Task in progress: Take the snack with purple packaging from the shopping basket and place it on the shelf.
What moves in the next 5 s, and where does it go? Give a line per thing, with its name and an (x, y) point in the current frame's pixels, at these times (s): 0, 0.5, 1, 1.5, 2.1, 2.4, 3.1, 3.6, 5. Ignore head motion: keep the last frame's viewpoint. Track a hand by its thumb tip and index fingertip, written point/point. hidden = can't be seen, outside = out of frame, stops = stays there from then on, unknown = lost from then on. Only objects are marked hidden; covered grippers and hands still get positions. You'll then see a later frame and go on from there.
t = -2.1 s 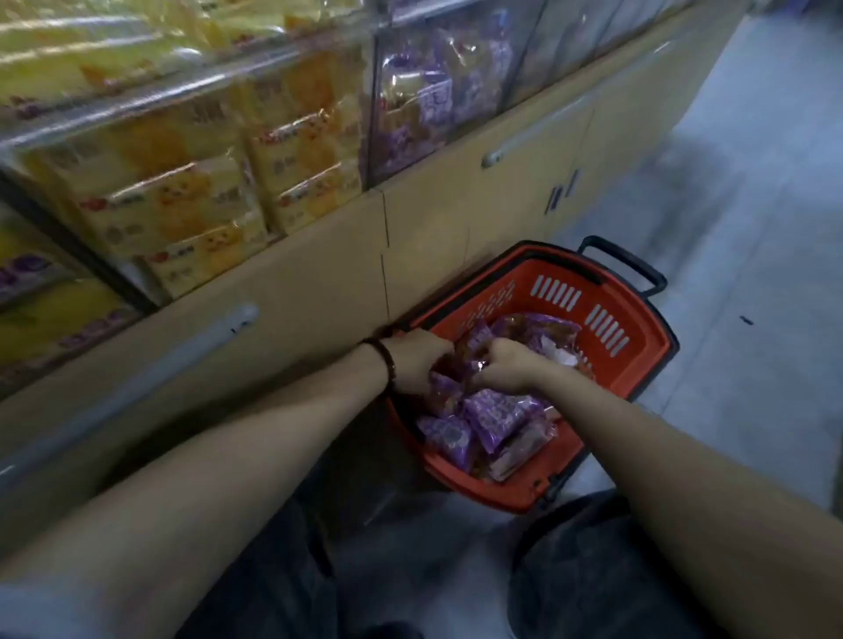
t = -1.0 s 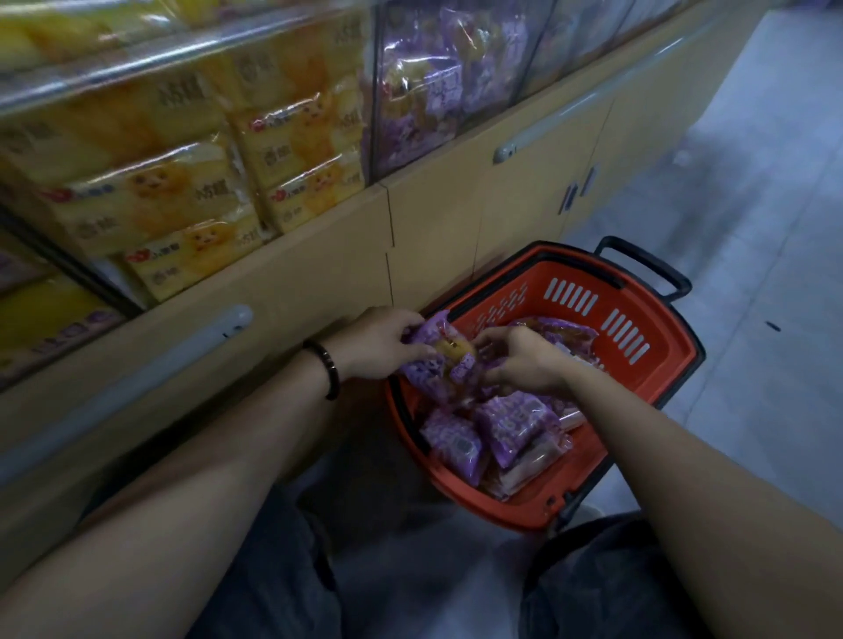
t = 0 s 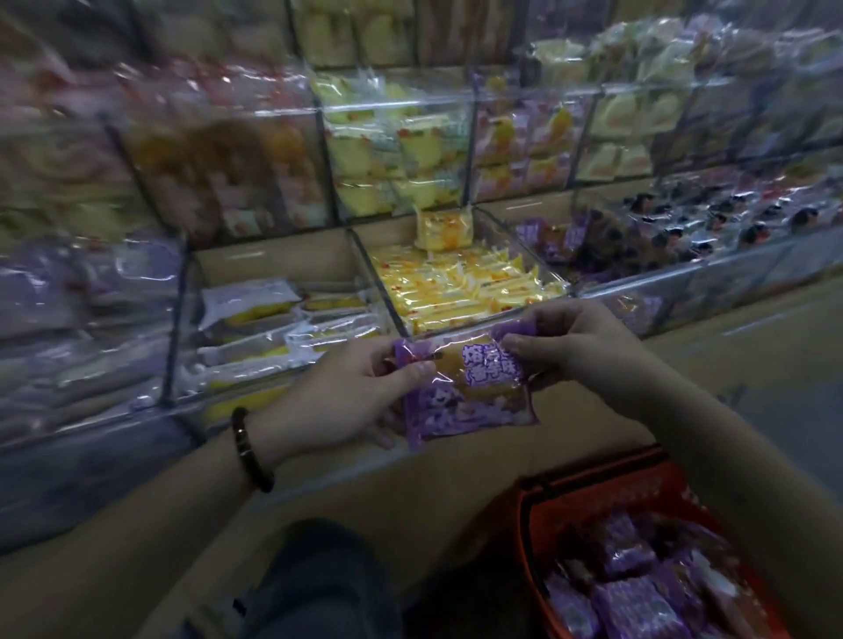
purple snack packet: (466, 382) (286, 337) (211, 329) (254, 299) (546, 228) (592, 205) (567, 236) stops
left hand: (430, 364)/(433, 366) (204, 312)/(215, 308) (120, 306)/(130, 302) (201, 291)/(202, 269) (534, 214)/(517, 196) (590, 161)/(576, 169) (558, 220)/(551, 223) (567, 227)/(559, 218) (595, 533)/(596, 528)
right hand: (507, 344)/(504, 343) (302, 297)/(303, 293) (204, 314)/(213, 288) (265, 279)/(277, 262) (592, 212)/(607, 189) (627, 185)/(637, 163) (590, 216)/(591, 213) (589, 242)/(592, 241) (615, 533)/(637, 519)

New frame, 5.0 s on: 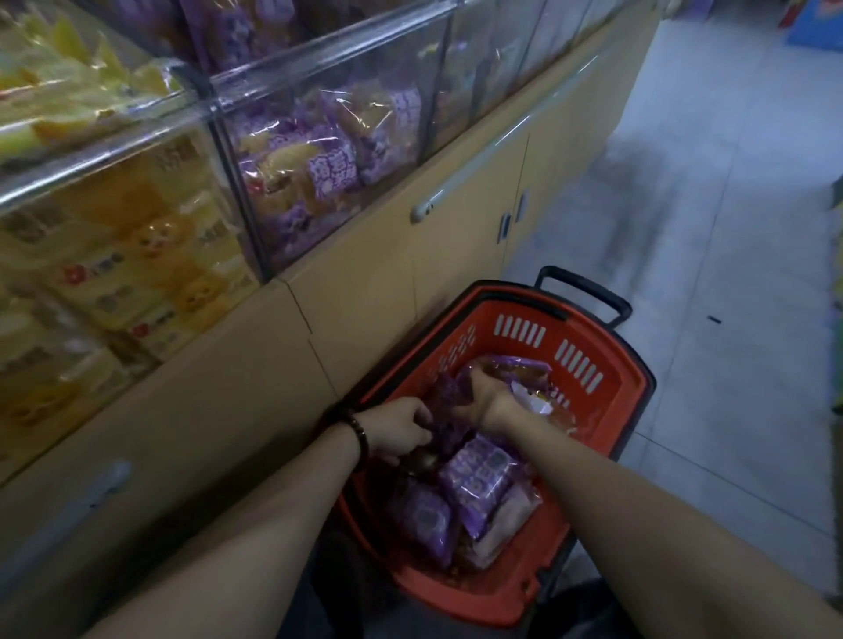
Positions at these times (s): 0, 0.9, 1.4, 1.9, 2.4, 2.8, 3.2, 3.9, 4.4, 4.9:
purple snack packet: (454, 393) (475, 359) (506, 385) (526, 341) (574, 165) outside outside outside (283, 27) (270, 27)
purple snack packet: (477, 477) (485, 475) (497, 445) (451, 424) (359, 379) outside outside outside (181, 15) outside
left hand: (428, 432)/(429, 422) (480, 497)/(461, 459) (500, 480)/(477, 453) (444, 418)/(427, 420) (337, 284)/(339, 305) outside outside outside outside (190, 4)/(170, 12)
right hand: (449, 414)/(466, 384) (490, 375)/(511, 361) (524, 401)/(517, 376) (539, 348)/(538, 328) (611, 176)/(589, 120) outside outside outside outside (304, 3)/outside

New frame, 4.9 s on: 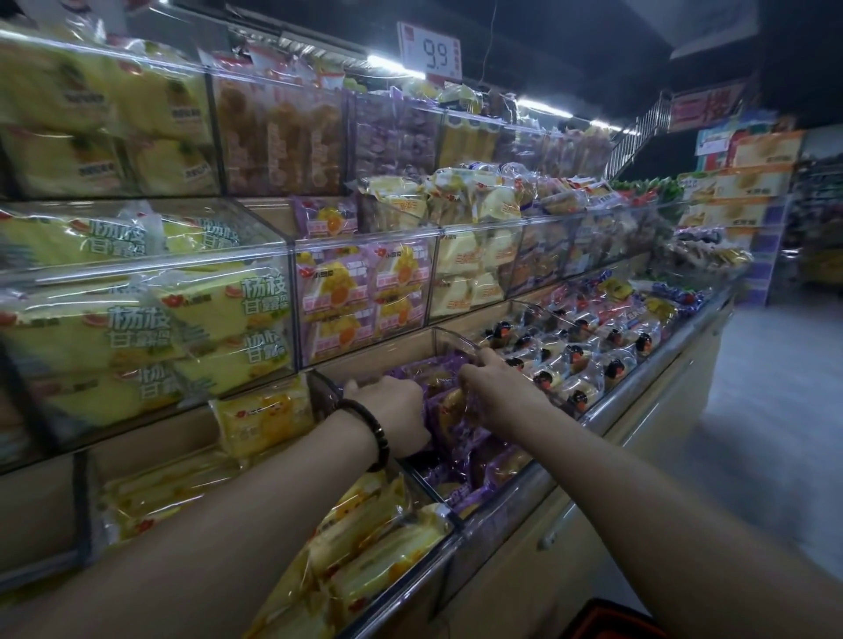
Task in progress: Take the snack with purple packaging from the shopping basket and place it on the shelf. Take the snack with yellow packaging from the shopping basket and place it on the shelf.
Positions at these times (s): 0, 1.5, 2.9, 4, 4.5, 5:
purple snack packet: (457, 415) (460, 396) stops
purple snack packet: (411, 389) (392, 403) stops
purple snack packet: hidden outside outside outside outside (642, 522)
yellow and white snack packet: hidden hidden outside outside outside (672, 562)
left hand: (428, 425)/(414, 425) outside outside outside outside/(624, 630) (666, 554)/(629, 518)
right hand: (480, 405)/(470, 388) outside outside outside outside/(704, 607) (696, 572)/(688, 514)

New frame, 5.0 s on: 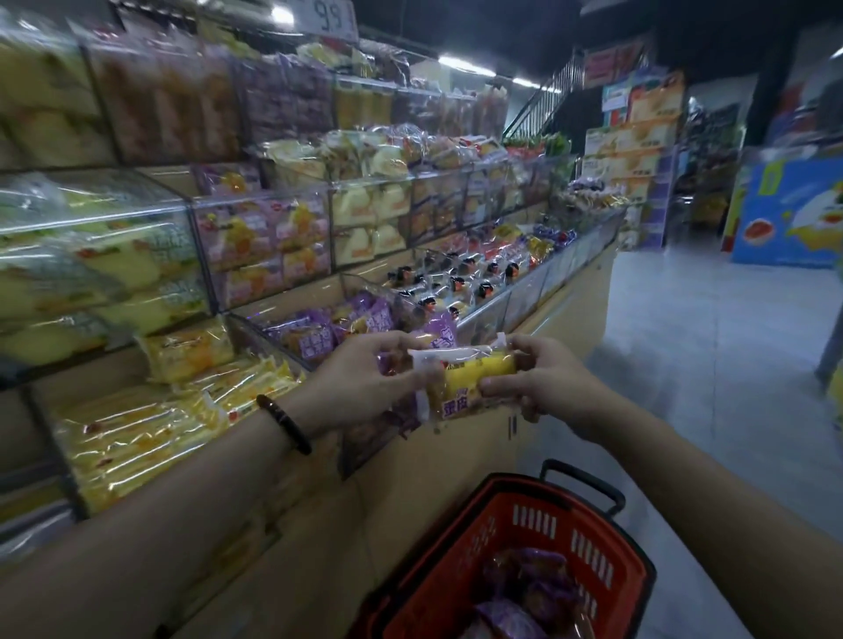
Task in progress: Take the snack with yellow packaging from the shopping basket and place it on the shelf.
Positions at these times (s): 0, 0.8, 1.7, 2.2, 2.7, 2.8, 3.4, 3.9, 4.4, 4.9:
purple snack packet: (424, 345) (387, 317) (377, 325) (371, 330) stops
yellow and white snack packet: (465, 381) (443, 340) (259, 321) (91, 326) outside outside outside outside outside (20, 454)
left hand: (441, 363)/(435, 356) (381, 340)/(373, 320) (193, 318)/(197, 298) outside outside outside outside outside outside outside
right hand: (484, 388)/(491, 361) (451, 338)/(468, 319) (276, 315)/(280, 306) (82, 320)/(104, 301) outside outside outside outside outside outside

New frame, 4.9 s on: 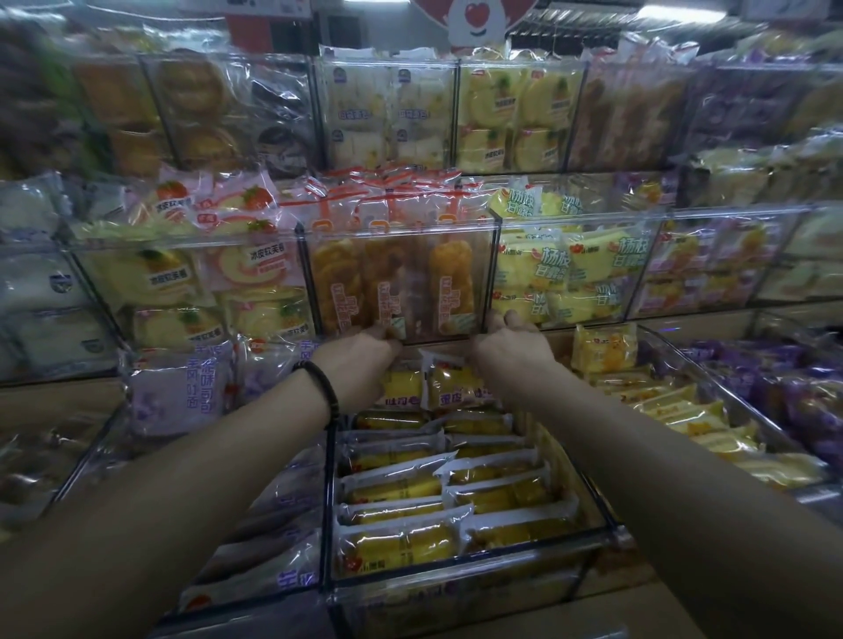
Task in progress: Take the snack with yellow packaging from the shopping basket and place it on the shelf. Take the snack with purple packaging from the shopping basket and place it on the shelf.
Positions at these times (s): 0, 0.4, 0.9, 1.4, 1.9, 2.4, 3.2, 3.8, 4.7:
yellow and white snack packet: (457, 382) (457, 393) (478, 382) (454, 382) stops
left hand: (375, 379)/(395, 352) (395, 385)/(407, 344) (479, 393)/(471, 378) (758, 466)/(749, 444) outside outside outside outside outside
right hand: (492, 367)/(480, 349) (486, 360)/(480, 341) (507, 362)/(511, 363) (761, 451)/(757, 439) outside outside outside outside outside

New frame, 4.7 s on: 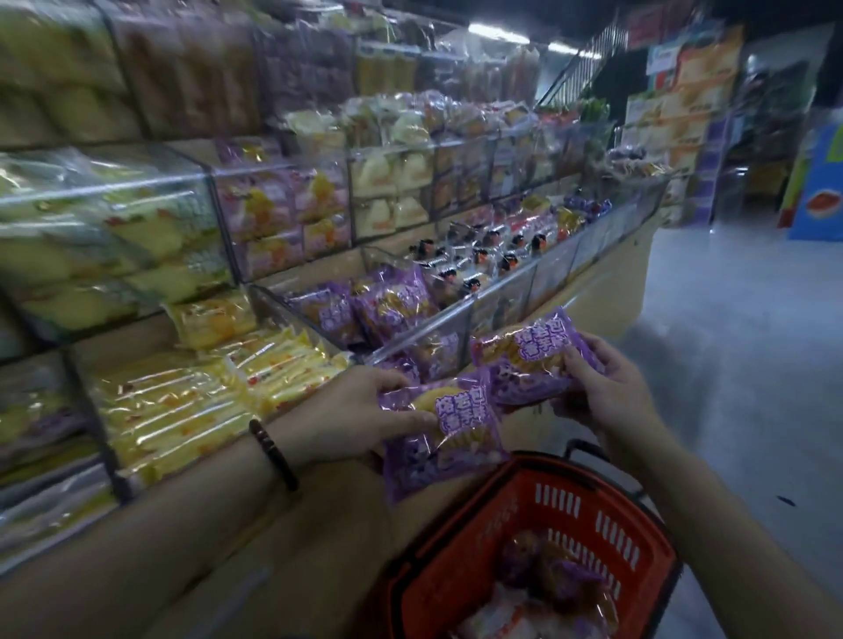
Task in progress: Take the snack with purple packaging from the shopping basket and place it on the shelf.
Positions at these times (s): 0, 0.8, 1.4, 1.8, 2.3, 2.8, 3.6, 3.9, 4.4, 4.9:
purple snack packet: (443, 432) (339, 238) (323, 278) (330, 283) (347, 298) (336, 307) hidden hidden hidden hidden
purple snack packet: (533, 358) (470, 296) (450, 280) (426, 280) (416, 275) (391, 277) (377, 308) (372, 303) (369, 311) (369, 311)
left hand: (438, 416)/(423, 400) (335, 240)/(314, 250) (302, 272)/(314, 259) (321, 288)/(319, 266) (336, 300)/(328, 292) (348, 273)/(331, 290) (336, 326)/(341, 311) (351, 312)/(353, 288) (439, 335)/(439, 320) (472, 544)/(469, 539)
right hand: (560, 348)/(553, 339) (493, 288)/(483, 291) (473, 271)/(461, 274) (452, 268)/(443, 273) (446, 262)/(435, 266) (421, 265)/(410, 273) (372, 329)/(383, 316) (382, 291)/(392, 285) (436, 338)/(436, 335) (502, 496)/(504, 494)

